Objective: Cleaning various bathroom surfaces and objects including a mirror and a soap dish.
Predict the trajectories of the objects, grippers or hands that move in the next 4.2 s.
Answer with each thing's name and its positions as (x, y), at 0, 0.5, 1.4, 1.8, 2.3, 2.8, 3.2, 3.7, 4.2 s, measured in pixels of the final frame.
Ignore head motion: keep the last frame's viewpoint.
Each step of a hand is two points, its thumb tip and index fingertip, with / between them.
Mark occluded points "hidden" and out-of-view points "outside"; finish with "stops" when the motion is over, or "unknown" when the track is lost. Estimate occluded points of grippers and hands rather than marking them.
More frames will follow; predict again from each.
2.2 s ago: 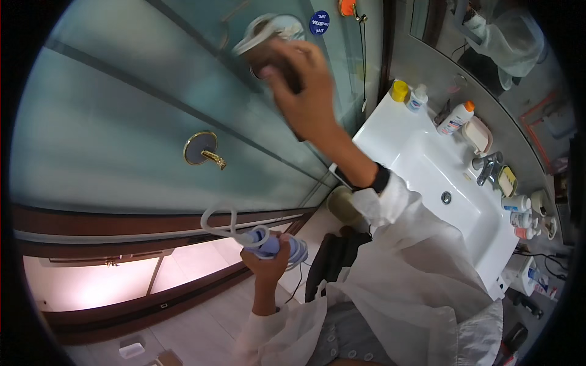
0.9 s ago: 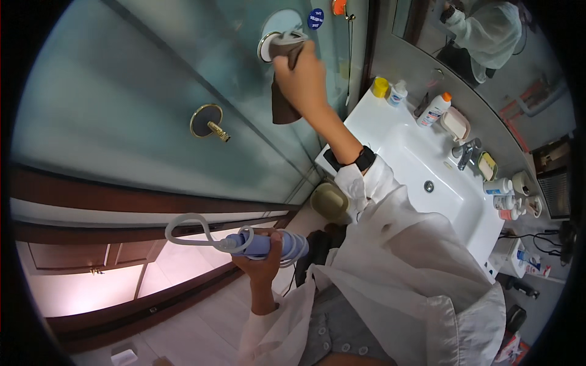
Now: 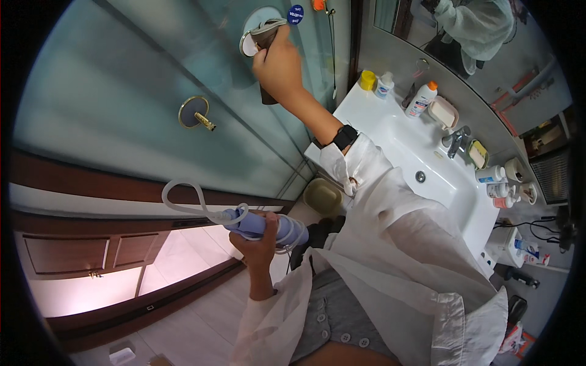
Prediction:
brown folded cloth: (267, 59) (283, 73) (290, 98) (342, 129) (344, 142) (236, 110) (216, 126) (219, 132) (222, 122)
purple hair curler with white cord: (266, 228) (257, 232) (267, 217) (284, 147) (291, 148) (295, 130) (298, 115) stops
left hand: (272, 213)/(263, 217) (262, 217)/(256, 222) (273, 201)/(263, 202) (292, 130)/(284, 136) (299, 131)/(294, 136) (304, 126)/(294, 116) (294, 129)/(282, 117) (255, 176)/(245, 165) (196, 192)/(190, 185)
right hand: (265, 52)/(281, 34) (285, 45)/(277, 48) (288, 58)/(276, 72) (342, 98)/(330, 112) (342, 111)/(333, 122) (229, 118)/(235, 98) (213, 142)/(219, 122) (235, 141)/(215, 132) (216, 125)/(223, 108)

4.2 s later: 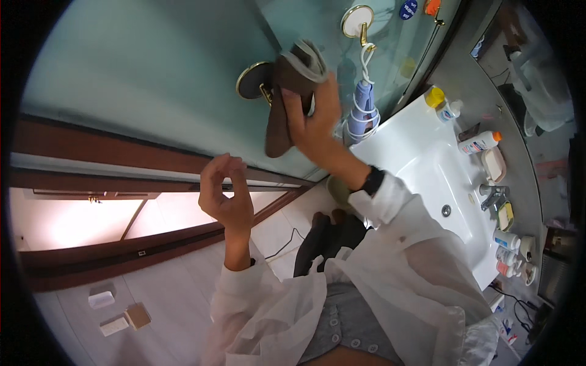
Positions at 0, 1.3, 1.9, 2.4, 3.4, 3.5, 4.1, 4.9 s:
brown folded cloth: (289, 96) (289, 147) (423, 63) (394, 33) (445, 10) (446, 6) (434, 37) (420, 74)
left hand: (231, 166)/(226, 156) (276, 156)/(275, 151) (345, 99)/(350, 84) (347, 114)/(354, 104) (188, 160)/(146, 177) (188, 161)/(147, 176) (188, 165)/(146, 179) (179, 168)/(146, 175)
right hand: (281, 97)/(295, 80) (289, 159)/(291, 146) (420, 56)/(427, 57) (389, 31)/(405, 27) outside/(448, 2) outside (438, 26)/(440, 33) (429, 60)/(424, 67)

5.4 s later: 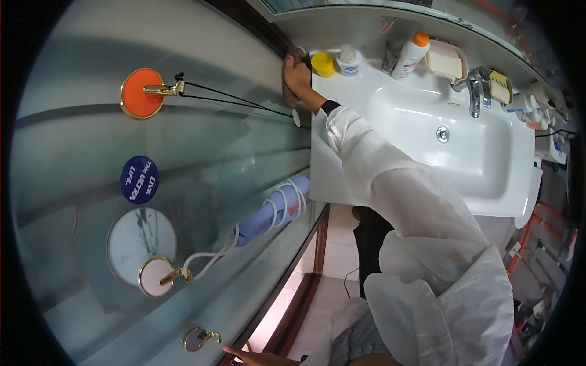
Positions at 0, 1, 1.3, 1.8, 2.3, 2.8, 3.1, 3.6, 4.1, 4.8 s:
brown folded cloth: (292, 78) (276, 98) hidden hidden hidden hidden hidden hidden hidden hidden
left hand: (226, 348)/(215, 363) (228, 332)/(223, 352) (222, 361)/outside unknown
right hand: (283, 58)/(287, 64) (251, 73)/(261, 74) unknown

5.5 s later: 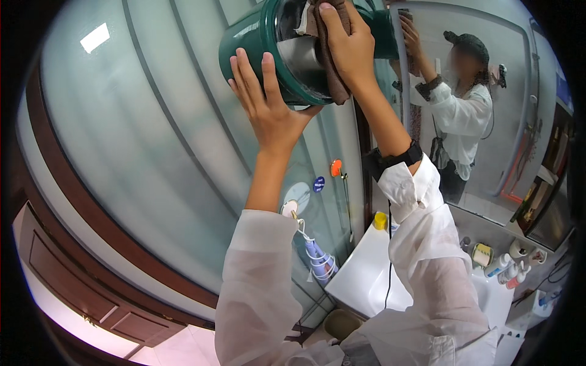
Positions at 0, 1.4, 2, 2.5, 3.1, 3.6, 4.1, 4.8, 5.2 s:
brown folded cloth: (331, 46) (324, 63) (321, 47) (325, 76) (345, 60) hidden hidden hidden (404, 15)
green rabbit-eared tissue holder: (286, 50) (280, 71) (278, 54) (284, 82) (287, 71) (393, 82) (397, 91) (352, 64) (329, 58)
right hand: (329, 4)/outside (314, 39)/(323, 22) (313, 14)/(319, 4) (317, 59)/(328, 37) (317, 51)/(329, 37) (438, 86)/(420, 71) unknown

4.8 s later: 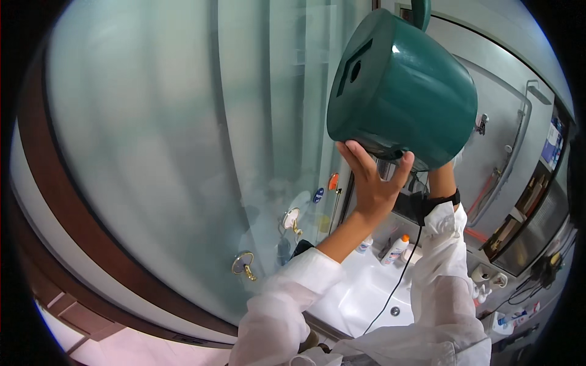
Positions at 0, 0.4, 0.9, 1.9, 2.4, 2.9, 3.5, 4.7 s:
brown folded cloth: hidden (454, 67) (414, 66) (401, 71) (401, 73) (404, 69) (400, 68) (402, 75)
green rabbit-eared tissue holder: (401, 91) (376, 77) (341, 69) (348, 62) (350, 62) (352, 59) (349, 64) (356, 68)
left hand: (399, 161)/(412, 154) (383, 141)/(361, 124) (388, 133)/(320, 114) (382, 109)/(292, 89) (386, 107)/(293, 90) (386, 106)/(297, 81) (386, 116)/(295, 92) (379, 121)/(296, 92)

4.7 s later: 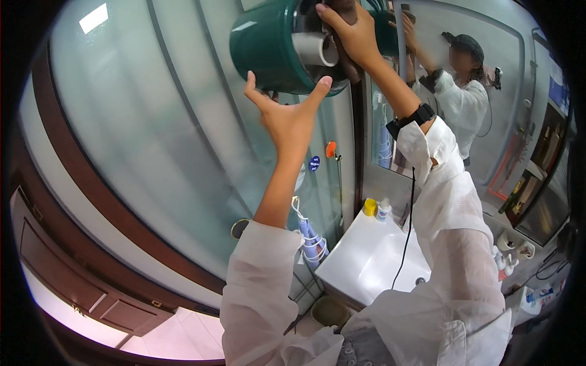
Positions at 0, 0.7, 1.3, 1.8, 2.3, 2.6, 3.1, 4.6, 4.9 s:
brown folded cloth: (342, 32) (324, 25) (329, 28) (328, 31) (302, 33) (308, 16) (336, 42) (364, 81) hidden
green rabbit-eared tissue holder: (291, 41) (277, 40) (274, 45) (277, 42) (281, 44) (290, 30) (293, 32) (296, 76) (351, 69)
left hand: (326, 81)/(249, 77) (312, 80)/(243, 80) (315, 81)/(243, 79) (329, 93)/(294, 33) (329, 92)/(268, 37) (324, 88)/(267, 28) (321, 88)/(267, 27) (336, 119)/(257, 116) (373, 128)/(304, 106)
right hand: (321, 7)/(326, 1) (299, 1)/outside outside outside (285, 49)/outside (292, 9)/outside outside/(333, 0) (365, 49)/(356, 51) (406, 67)/(393, 65)

